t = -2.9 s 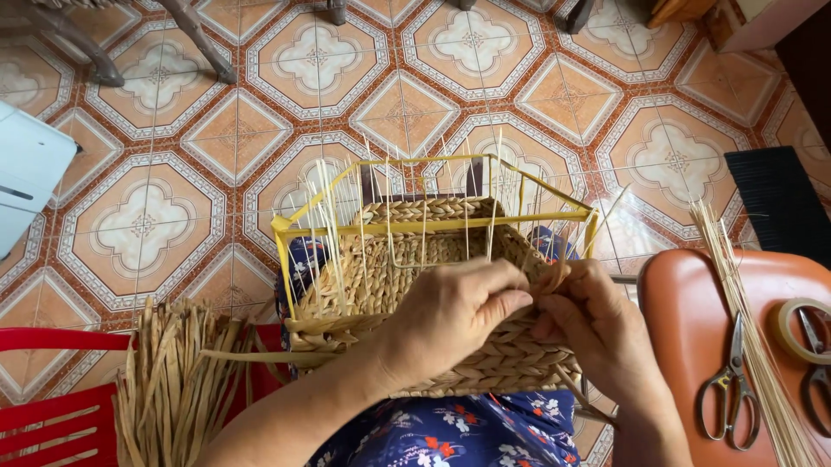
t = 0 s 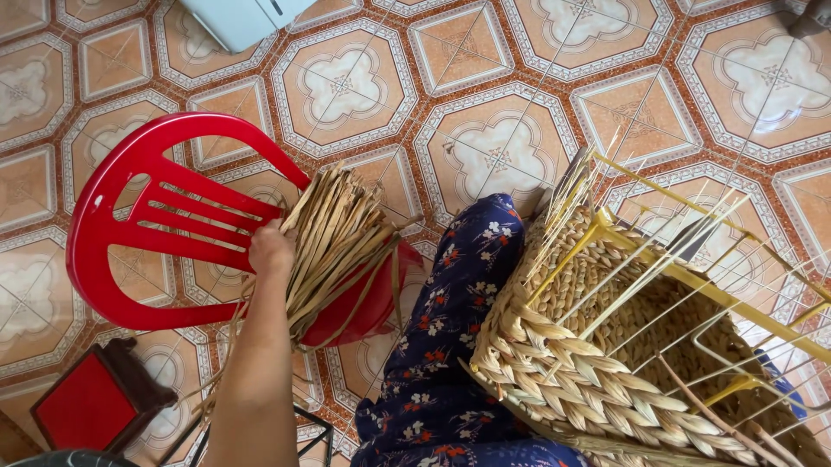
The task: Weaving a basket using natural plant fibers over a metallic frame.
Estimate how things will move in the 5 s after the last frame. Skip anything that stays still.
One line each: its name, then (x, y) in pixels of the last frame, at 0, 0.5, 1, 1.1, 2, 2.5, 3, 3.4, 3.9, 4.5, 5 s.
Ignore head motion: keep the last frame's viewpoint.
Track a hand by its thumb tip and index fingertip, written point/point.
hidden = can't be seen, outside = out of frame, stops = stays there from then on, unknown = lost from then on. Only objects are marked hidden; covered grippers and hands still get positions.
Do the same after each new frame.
dried plant fiber strand: hidden (291, 193) (366, 118) (455, 160) (730, 431) (764, 458) outside outside outside outside (705, 442)
partly woven basket on yellow metal frame: hidden hidden hidden (704, 395) (774, 396) (774, 396) (727, 371) (725, 372) (724, 371) (717, 373) (741, 387)
left hand: (291, 231)/(284, 228) (301, 205)/(297, 203) (396, 139)/(396, 152) (468, 197)/(457, 221) (658, 422)/(655, 391) outside/(809, 466) outside outside/(819, 463) (780, 462)/(787, 449) outside/(790, 461) (688, 419)/(698, 454)

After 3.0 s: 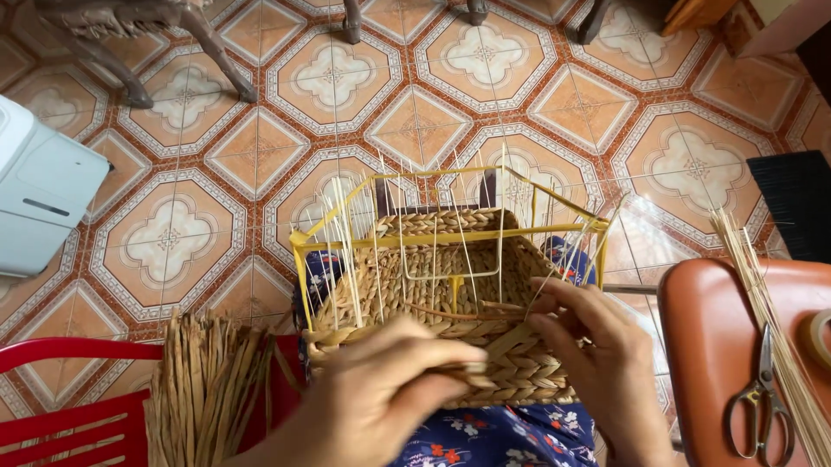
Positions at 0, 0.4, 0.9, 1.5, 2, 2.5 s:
dried plant fiber strand: (496, 350) (537, 326) (532, 317) (534, 344) (428, 359) (480, 359)
left hand: (458, 378)/(467, 355) (529, 334)/(526, 315) (520, 329)/(514, 318) (512, 367)/(520, 324) (377, 357)/(396, 376) (507, 322)/(517, 277)
right hand: (547, 315)/(546, 286) (557, 350)/(565, 338) (549, 329)/(546, 315) (556, 309)/(557, 306) (515, 343)/(510, 317) (545, 318)/(538, 308)

